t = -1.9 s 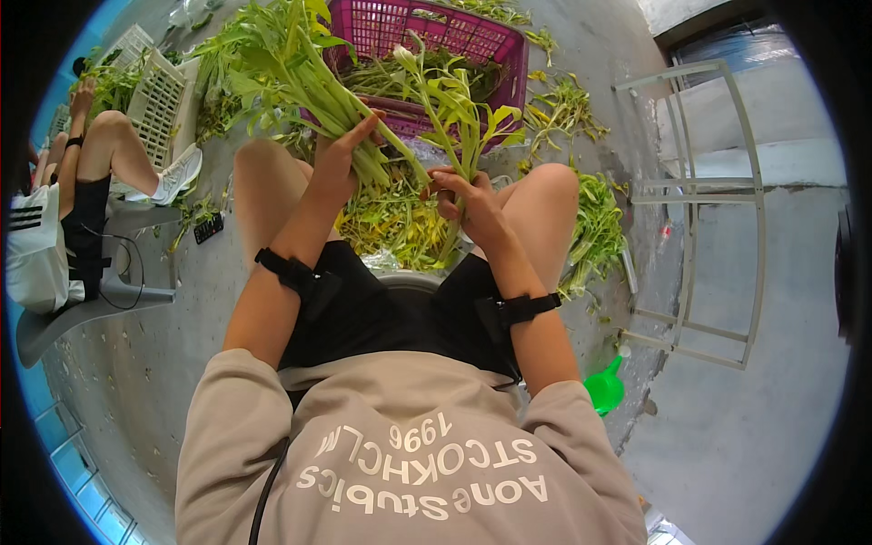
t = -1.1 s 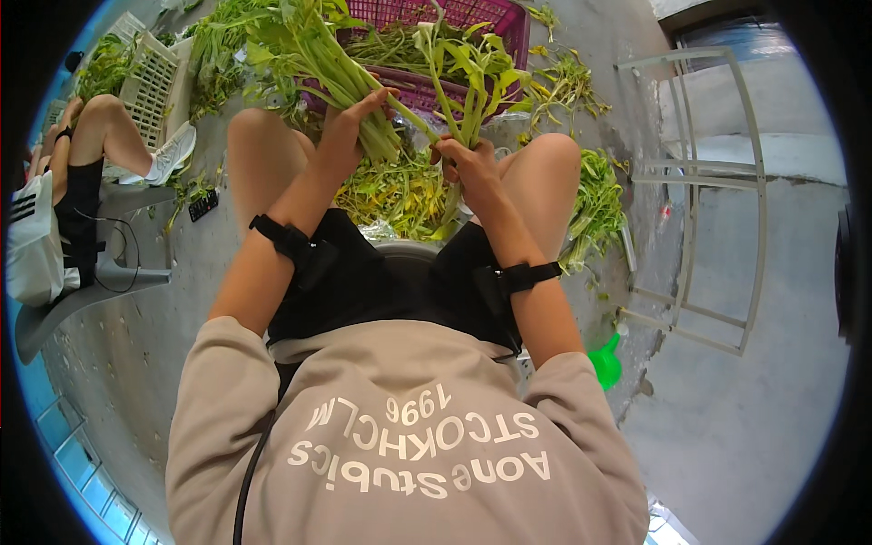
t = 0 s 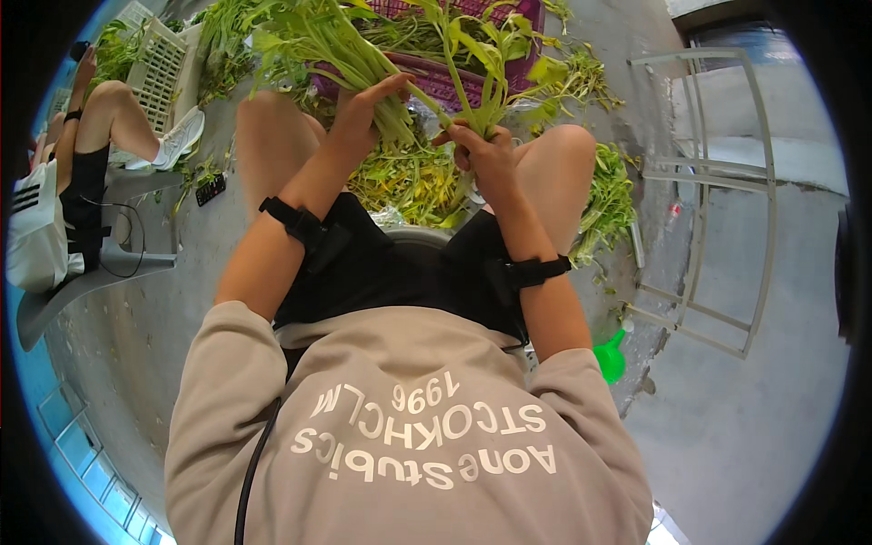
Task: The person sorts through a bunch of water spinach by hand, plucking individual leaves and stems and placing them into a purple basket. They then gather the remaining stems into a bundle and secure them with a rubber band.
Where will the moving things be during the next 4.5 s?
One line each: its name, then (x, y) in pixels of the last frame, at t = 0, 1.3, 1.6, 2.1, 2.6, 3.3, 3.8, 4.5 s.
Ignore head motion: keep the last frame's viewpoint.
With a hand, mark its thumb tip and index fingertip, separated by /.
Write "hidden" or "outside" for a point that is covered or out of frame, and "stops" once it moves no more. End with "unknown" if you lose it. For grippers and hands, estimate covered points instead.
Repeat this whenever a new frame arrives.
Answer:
large bunch of water spinach: (347, 54) (376, 57) (370, 56) (384, 66) (362, 53) (395, 58) (405, 61) (445, 76)
small bunch of water spinach stems: (480, 90) (471, 97) (468, 94) (463, 98) (496, 95) (480, 93) (476, 93) (500, 103)
left hand: (399, 85)/(407, 71) (418, 95)/(428, 93) (418, 93)/(420, 89) (424, 102)/(425, 95) (403, 85)/(403, 78) (424, 103)/(424, 95) (427, 109)/(432, 102) (447, 140)/(451, 124)
right hand: (457, 124)/(447, 125) (446, 130)/(439, 128) (442, 127)/(435, 127) (434, 131)/(432, 130) (459, 123)/(454, 118) (452, 113)/(448, 125) (451, 115)/(446, 128) (460, 117)/(464, 108)

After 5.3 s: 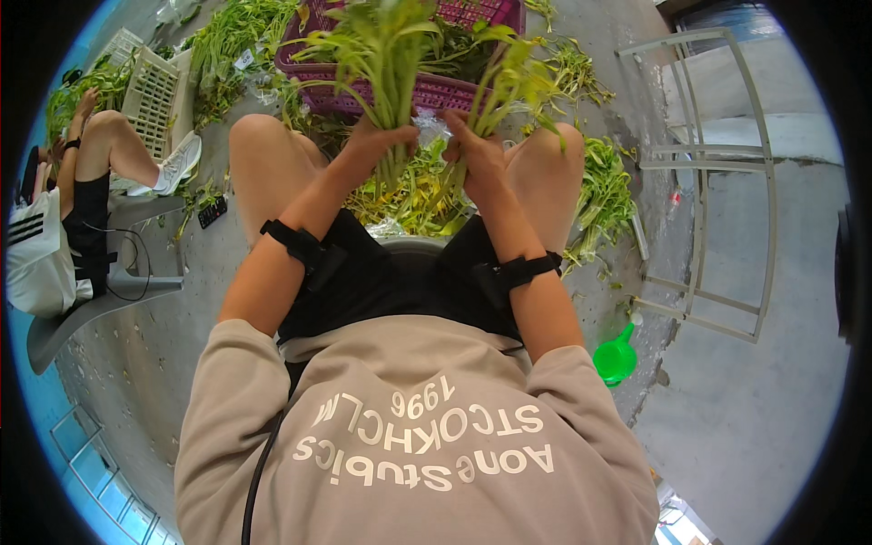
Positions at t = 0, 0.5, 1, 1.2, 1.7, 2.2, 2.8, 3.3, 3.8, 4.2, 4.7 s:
large bunch of water spinach: (387, 75) (446, 91) (469, 90) (471, 87) (447, 88) (442, 94) (349, 84) (379, 79) (314, 74) (311, 75) (379, 80)
small bunch of water spinach stems: (493, 95) (485, 106) hidden hidden hidden hidden (454, 103) (446, 103) (467, 101) (457, 106) (455, 104)
left hand: (416, 131)/(412, 114) (420, 178)/(435, 152) (415, 158)/(417, 133) (422, 163)/(419, 132) (436, 172)/(434, 99) (426, 172)/(433, 153) (391, 102)/(390, 104) (416, 116)/(420, 109) (359, 83)/(363, 75) (360, 84)/(356, 71) (413, 115)/(416, 112)
right hand: (451, 114)/(458, 122) (420, 143)/(427, 130) (418, 136)/(423, 128) (421, 134)/(427, 126) (418, 137)/(424, 119) (411, 138)/(420, 129) (438, 120)/(423, 130) (422, 129)/(416, 150) (440, 125)/(433, 132) (433, 134)/(426, 136) (427, 134)/(421, 135)

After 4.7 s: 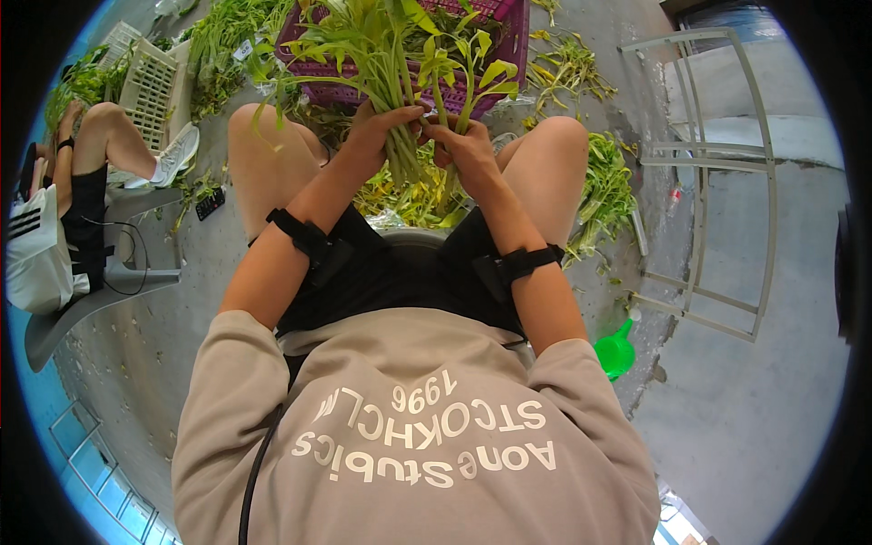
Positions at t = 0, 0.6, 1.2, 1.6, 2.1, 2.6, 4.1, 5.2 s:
large bunch of water spinach: (381, 71) (396, 75) (385, 68) (362, 61) (414, 78) (418, 82) (400, 76) (377, 57)
small bunch of water spinach stems: (458, 95) (464, 93) (461, 86) (477, 90) (479, 94) (472, 101) (477, 94) (447, 80)
left hand: (415, 106)/(418, 103) (428, 120)/(430, 110) (429, 112)/(425, 103) (405, 99)/(402, 87) (433, 131)/(430, 121) (433, 139)/(431, 126) (426, 126)/(423, 118) (426, 115)/(425, 112)
right hand: (429, 125)/(423, 126) (437, 128)/(433, 128) (440, 113)/(443, 116) (454, 120)/(451, 117) (440, 112)/(440, 117) (433, 119)/(433, 116) (446, 112)/(448, 112) (452, 125)/(454, 118)

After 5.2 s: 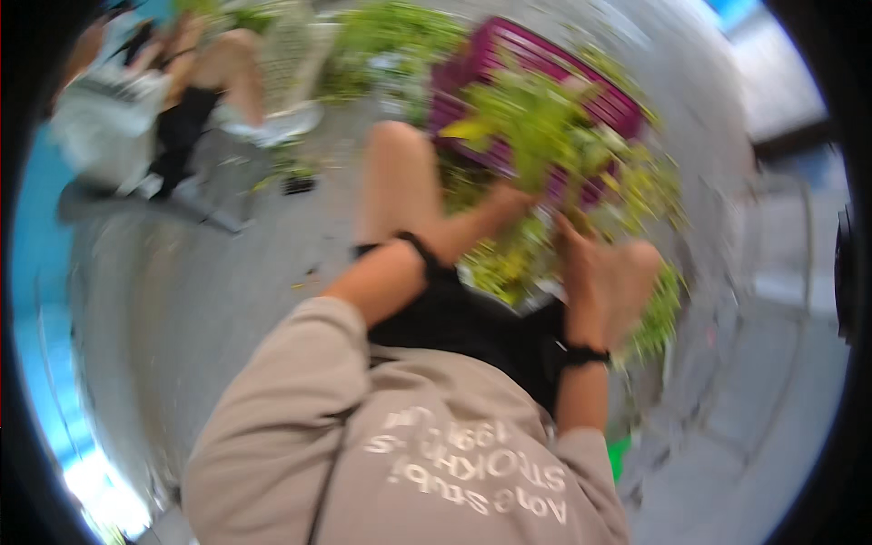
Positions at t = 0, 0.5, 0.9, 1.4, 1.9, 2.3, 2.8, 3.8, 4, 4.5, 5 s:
large bunch of water spinach: (529, 136) (554, 144) (569, 165) (539, 144) (538, 148) (500, 120) (532, 137) (541, 149) (535, 142) (539, 144) (531, 142)
small bunch of water spinach stems: (578, 184) (609, 188) (611, 218) (602, 198) (587, 198) (586, 201) (591, 198) (586, 201) (587, 199) (582, 197) (580, 202)
left hand: (549, 206)/(547, 202) (578, 211)/(571, 194) (575, 225)/(575, 212) (550, 191)/(545, 192) (553, 195)/(549, 188) (530, 162)/(530, 159) (543, 182)/(547, 182) (553, 207)/(555, 196) (552, 201)/(552, 191) (553, 206)/(551, 197) (551, 199)/(547, 190)
right hand: (569, 225)/(569, 219) (580, 217)/(580, 217) (570, 236)/(572, 227) (584, 215)/(570, 202) (551, 221)/(543, 220) (556, 220)/(546, 222) (561, 224)/(550, 219) (553, 222)/(544, 223) stops

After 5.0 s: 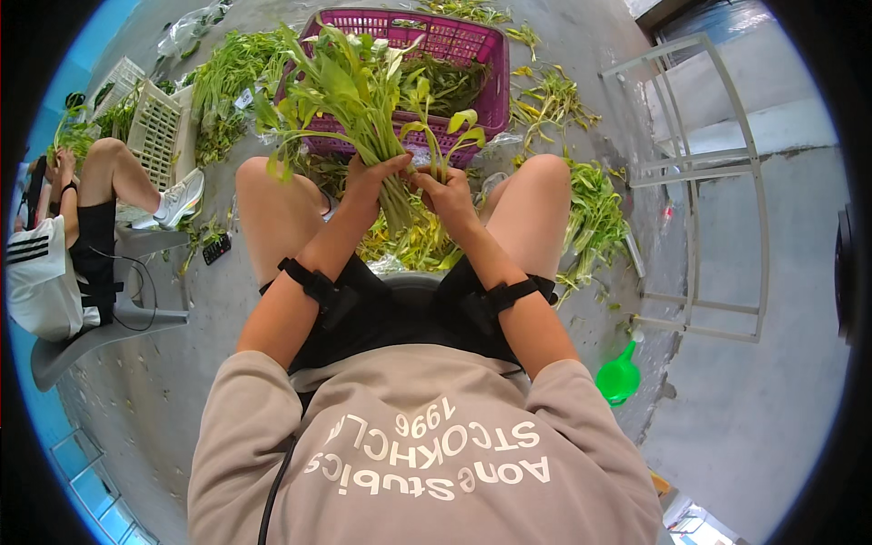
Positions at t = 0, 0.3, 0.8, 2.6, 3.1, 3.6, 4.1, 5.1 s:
large bunch of water spinach: (362, 114) (363, 112) (371, 117) (372, 116) (384, 117) (375, 105) (385, 49) (342, 55)
small bunch of water spinach stems: (440, 144) (444, 144) (444, 146) (437, 143) (455, 128) (444, 117) (433, 48) (413, 82)
left hand: (407, 157)/(401, 151) (405, 155)/(400, 148) (408, 158)/(405, 151) (398, 150)/(394, 146) (413, 166)/(406, 160) (413, 148)/(404, 140) (414, 79)/(411, 70) (390, 91)/(383, 86)
right hand: (416, 174)/(410, 178) (419, 172)/(411, 172) (421, 176)/(419, 176) (407, 188)/(404, 175) (444, 148)/(424, 154) (428, 136)/(418, 131) (406, 66)/(410, 64) (400, 101)/(398, 103)

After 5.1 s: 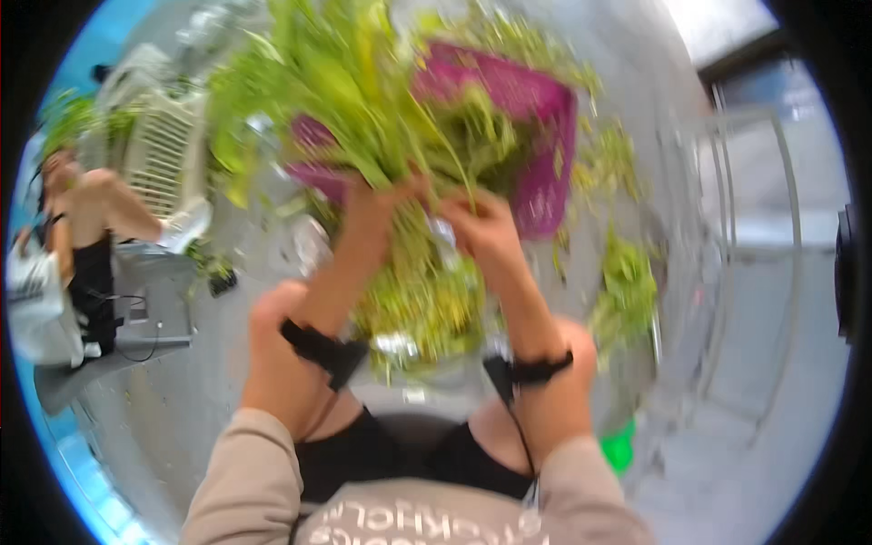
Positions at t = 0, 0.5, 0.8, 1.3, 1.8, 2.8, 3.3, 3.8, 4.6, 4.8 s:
large bunch of water spinach: (368, 116) (376, 94) (366, 102) (412, 123) (422, 122) (426, 131) (417, 134) (425, 134) (418, 136) (428, 141)
small bunch of water spinach stems: (466, 170) (487, 148) (468, 145) (496, 156) (513, 165) (508, 154) (514, 151) (496, 153) (486, 152) (464, 171)
left hand: (432, 185)/(423, 169) (447, 131)/(434, 119) (424, 137)/(413, 127) (460, 167)/(458, 159) (471, 181)/(465, 170) (459, 176)/(454, 163) (461, 168)/(454, 169) (458, 167)/(459, 164) (453, 155)/(453, 161) (461, 166)/(462, 164)
right hand: (444, 201)/(442, 197) (471, 160)/(462, 157) (452, 169)/(444, 172) (472, 181)/(464, 181) (478, 190)/(476, 190) (482, 172)/(479, 175) (478, 175)/(472, 175) (460, 184)/(455, 175) (469, 177)/(461, 195) (458, 205)/(466, 207)

